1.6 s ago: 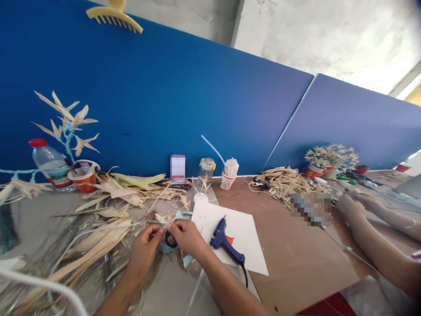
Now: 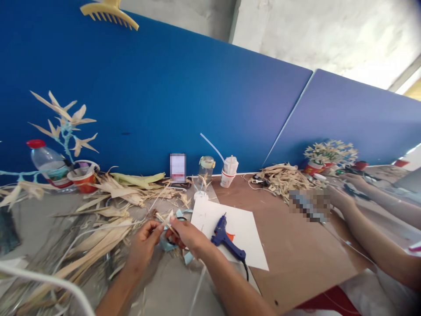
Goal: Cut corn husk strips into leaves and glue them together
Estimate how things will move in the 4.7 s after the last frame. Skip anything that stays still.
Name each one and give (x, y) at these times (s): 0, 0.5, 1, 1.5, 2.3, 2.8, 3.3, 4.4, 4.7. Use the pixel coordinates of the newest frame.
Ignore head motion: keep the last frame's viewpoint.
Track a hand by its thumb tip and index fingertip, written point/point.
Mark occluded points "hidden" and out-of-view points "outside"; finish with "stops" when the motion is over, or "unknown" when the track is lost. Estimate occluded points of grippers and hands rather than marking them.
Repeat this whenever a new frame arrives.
small pale corn husk leaf: (161, 219) (161, 220) (164, 227) (161, 218) (173, 219) (176, 218) (174, 223) (162, 216) (165, 219)
thin corn husk stem: (171, 224) (170, 223) (173, 223) (186, 221) (180, 221) (181, 222) (180, 224) (178, 225) (181, 223)
left hand: (164, 225)/(162, 231) (168, 226)/(165, 235) (164, 228)/(161, 236) (157, 221)/(154, 229) (166, 226)/(171, 221) (172, 232)/(177, 233) (173, 230)/(175, 241) (161, 227)/(165, 228) (167, 226)/(171, 229)
right hand: (169, 213)/(167, 237) (168, 220)/(169, 242) (172, 217)/(180, 235) (193, 196)/(184, 215) (176, 215)/(180, 221) (175, 216)/(181, 223) (172, 220)/(178, 226) (167, 226)/(168, 227) (180, 213)/(181, 218)

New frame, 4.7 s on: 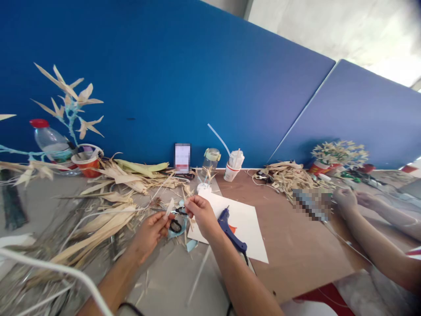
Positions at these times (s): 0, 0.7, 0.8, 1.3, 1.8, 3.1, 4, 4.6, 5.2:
blue hot glue gun: (228, 228) (228, 228) (228, 228) (228, 228) (228, 228) (254, 209) (186, 223) stops
small pale corn husk leaf: (169, 208) (178, 210) (178, 210) (172, 209) (164, 206) (160, 202) (161, 204) stops
thin corn husk stem: (186, 212) (185, 221) (186, 221) (188, 214) (185, 206) (173, 205) stops
left hand: (172, 214)/(174, 218) (176, 221)/(173, 231) (176, 221)/(172, 231) (174, 216)/(176, 221) (168, 213)/(171, 215) (163, 210)/(168, 210) (165, 211)/(168, 216) (167, 211)/(169, 218) (166, 212)/(167, 220)
right hand: (185, 203)/(186, 207) (182, 213)/(179, 217) (183, 212)/(180, 216) (186, 207)/(186, 211) (184, 210)/(180, 202) (244, 215)/(240, 207) (177, 234)/(181, 232) stops

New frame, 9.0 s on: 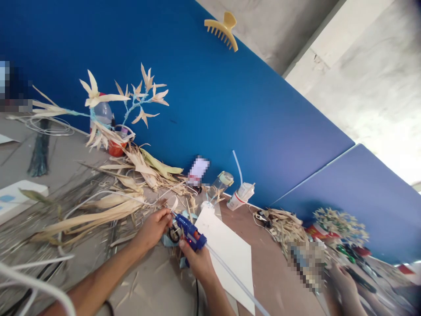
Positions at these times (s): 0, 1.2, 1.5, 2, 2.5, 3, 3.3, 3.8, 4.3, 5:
blue hot glue gun: (190, 233) (193, 232) (194, 232) (196, 232) (217, 231) (220, 253) (222, 257) stops
small pale corn husk leaf: (174, 205) (175, 205) (175, 205) (175, 205) (170, 201) (168, 199) (169, 198) (173, 202) (174, 203) (182, 214)
thin corn husk stem: (189, 210) (189, 210) (189, 210) (189, 210) (189, 210) (189, 210) (189, 210) (189, 210) (190, 211) (191, 225)
left hand: (174, 215)/(172, 222) (174, 215)/(173, 222) (175, 215)/(176, 217) (175, 216)/(175, 219) (173, 210)/(173, 211) (171, 209)/(170, 210) (171, 209)/(172, 210) (174, 212)/(173, 216) (175, 213)/(174, 216) (180, 224)/(180, 227)
right hand: (180, 241)/(180, 241) (182, 240)/(181, 241) (183, 238)/(182, 240) (186, 237)/(183, 238) (208, 242)/(211, 238) (224, 268)/(221, 253) (228, 244)/(221, 237) (185, 230)/(175, 224) (185, 225)/(179, 225) (191, 226)/(187, 226)

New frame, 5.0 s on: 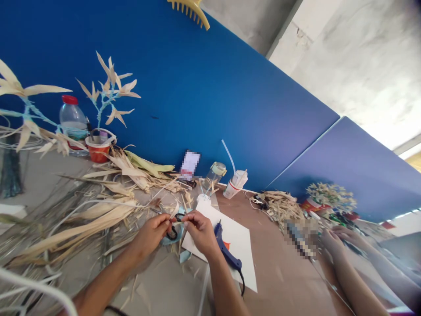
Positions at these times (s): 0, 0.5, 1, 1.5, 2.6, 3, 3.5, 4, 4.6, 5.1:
small pale corn husk leaf: (175, 212) (179, 219) (180, 221) (180, 222) (178, 222) (180, 219) (179, 222) stops
thin corn husk stem: (184, 222) (201, 222) (205, 222) (204, 223) (200, 223) (202, 222) (195, 224) stops
left hand: (174, 222)/(175, 225) (175, 227)/(173, 236) (177, 228)/(175, 236) (180, 230)/(180, 236) (177, 227)/(172, 238) (176, 226)/(176, 236) (180, 226)/(173, 237) (179, 226)/(174, 238) (177, 228)/(174, 240) (179, 229)/(178, 239)

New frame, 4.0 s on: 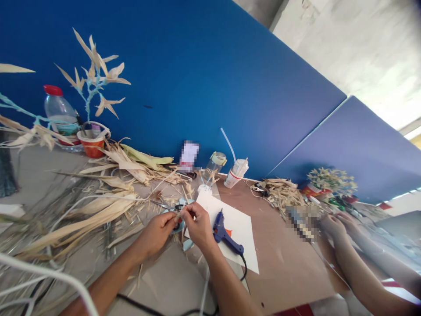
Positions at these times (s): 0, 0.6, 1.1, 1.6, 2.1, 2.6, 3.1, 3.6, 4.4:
small pale corn husk leaf: (180, 213) (181, 213) (181, 213) (180, 212) (178, 207) (180, 208) (178, 207) (179, 206) (157, 188)
thin corn husk stem: (184, 220) (183, 220) (184, 220) (184, 220) (183, 219) (183, 218) (183, 218) (183, 219) (193, 210)
left hand: (180, 217)/(176, 229) (178, 219)/(176, 230) (180, 219)/(179, 229) (180, 217)/(175, 228) (179, 214)/(174, 225) (181, 219)/(178, 226) (179, 212)/(174, 224) (181, 213)/(175, 225) (160, 196)/(164, 197)
right hand: (183, 211)/(182, 217) (183, 210)/(184, 216) (185, 209)/(185, 216) (184, 209)/(184, 216) (183, 209)/(181, 214) (179, 214)/(181, 215) (180, 213)/(177, 214) (177, 215)/(178, 215) (197, 204)/(196, 200)

